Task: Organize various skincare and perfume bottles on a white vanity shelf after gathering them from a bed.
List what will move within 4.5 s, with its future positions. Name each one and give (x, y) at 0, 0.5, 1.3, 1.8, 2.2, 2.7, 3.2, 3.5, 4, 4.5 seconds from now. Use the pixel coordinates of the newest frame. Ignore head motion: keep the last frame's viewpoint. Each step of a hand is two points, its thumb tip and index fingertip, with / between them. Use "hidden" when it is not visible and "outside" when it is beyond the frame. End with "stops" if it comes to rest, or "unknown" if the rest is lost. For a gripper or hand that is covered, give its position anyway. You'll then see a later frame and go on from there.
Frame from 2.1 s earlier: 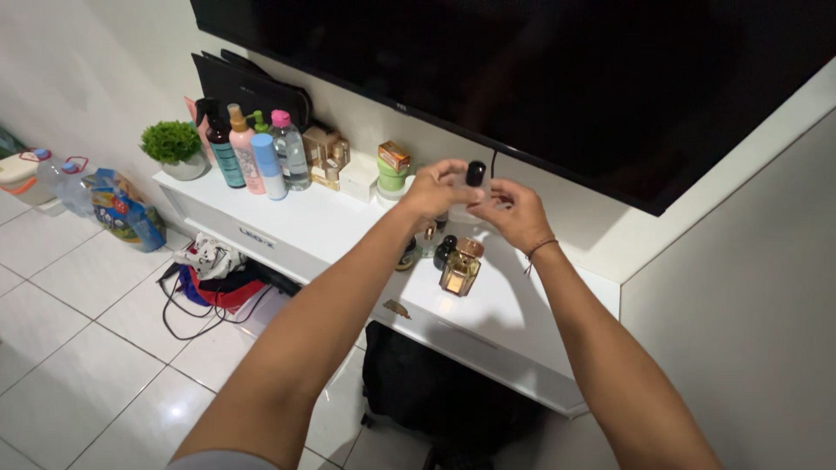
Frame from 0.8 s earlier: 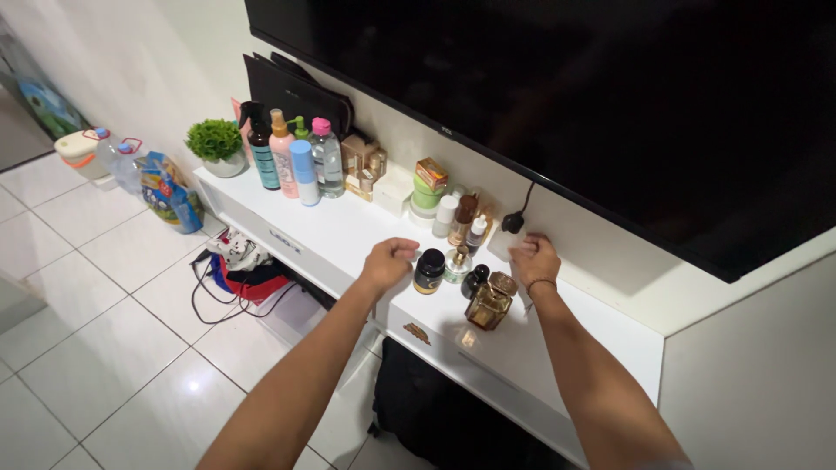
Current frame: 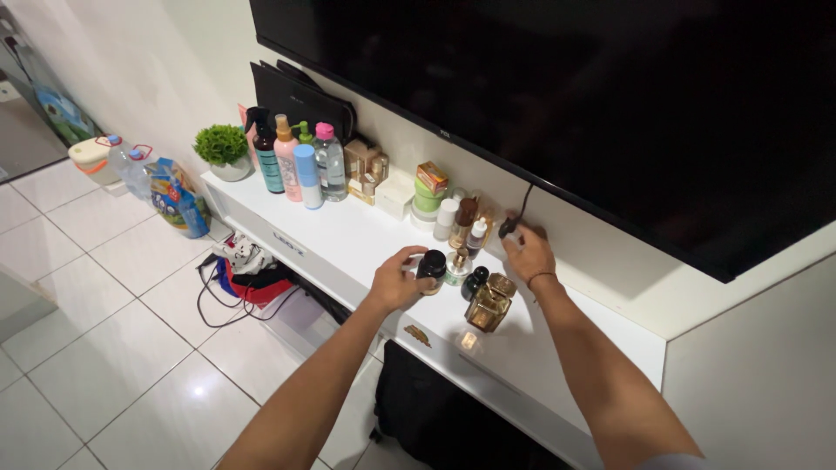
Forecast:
clear greenish bottle with gold cap: (457, 268) (457, 268) (457, 268) (456, 261) (479, 242) (535, 261) (526, 261) (525, 259) hidden hidden
left hand: (433, 285)/(425, 251) (430, 289)/(419, 254) (435, 284)/(407, 245) (437, 290)/(417, 258) (440, 292)/(417, 259) (438, 292)/(421, 267) (436, 291)/(421, 269) (438, 292)/(422, 270) (436, 292)/(418, 266) (435, 296)/(415, 264)
right hand: (504, 241)/(512, 224) (514, 242)/(517, 217) (472, 252)/(468, 242) (458, 257)/(459, 248) (494, 232)/(492, 221) (543, 253)/(547, 241) (533, 252)/(533, 244) (534, 250)/(536, 240) (493, 262)/(492, 261) (478, 250)/(488, 256)

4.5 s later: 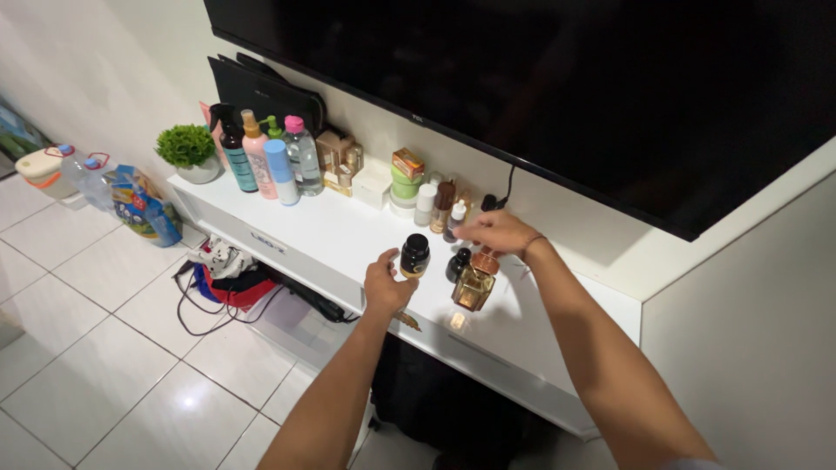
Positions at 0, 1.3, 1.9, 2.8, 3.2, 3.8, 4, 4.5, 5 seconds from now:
black jar with gold label: (414, 256) (412, 260) (412, 260) (416, 254) (445, 256) (488, 269) (483, 268) (493, 270) (541, 268)
square amber perfume bottle: (474, 283) (474, 237) (475, 234) (488, 230) stops
small round black bottle: (457, 265) (457, 266) (457, 267) (470, 267) (538, 257) (530, 261) (510, 262) (507, 252) (507, 252)
left hand: (418, 281)/(396, 252) (462, 281)/(448, 244) (460, 283)/(449, 251) (426, 272)/(395, 245) (455, 273)/(433, 247) (498, 287)/(473, 262) (493, 287)/(470, 259) (503, 291)/(489, 267) (517, 282)/(509, 283)
right hand: (457, 232)/(467, 238) (478, 225)/(493, 226) (484, 219)/(488, 216) (457, 283)/(471, 265) (522, 265)/(533, 261) (515, 274)/(539, 257) (497, 275)/(522, 262) (505, 285)/(515, 269) (521, 282)/(534, 277)

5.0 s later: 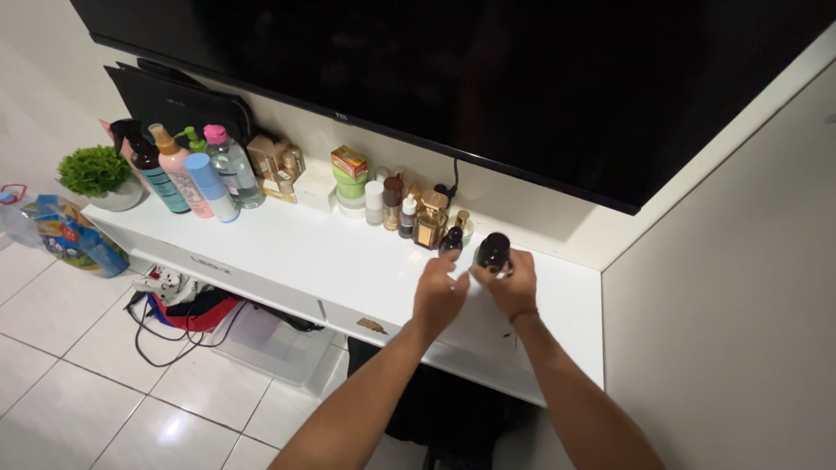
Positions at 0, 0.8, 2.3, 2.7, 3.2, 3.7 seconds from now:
black jar with gold label: (491, 255) (493, 235) stops
left hand: (465, 274)/(457, 277) (465, 248)/(460, 232) (434, 274)/(434, 238) (437, 271)/(433, 237) (439, 273)/(434, 236) (436, 271)/(433, 254)
right hand: (475, 270)/(488, 263) (483, 251)/(509, 248) (456, 263)/(474, 260) (460, 266)/(470, 263) (459, 269)/(463, 260) (468, 267)/(480, 261)

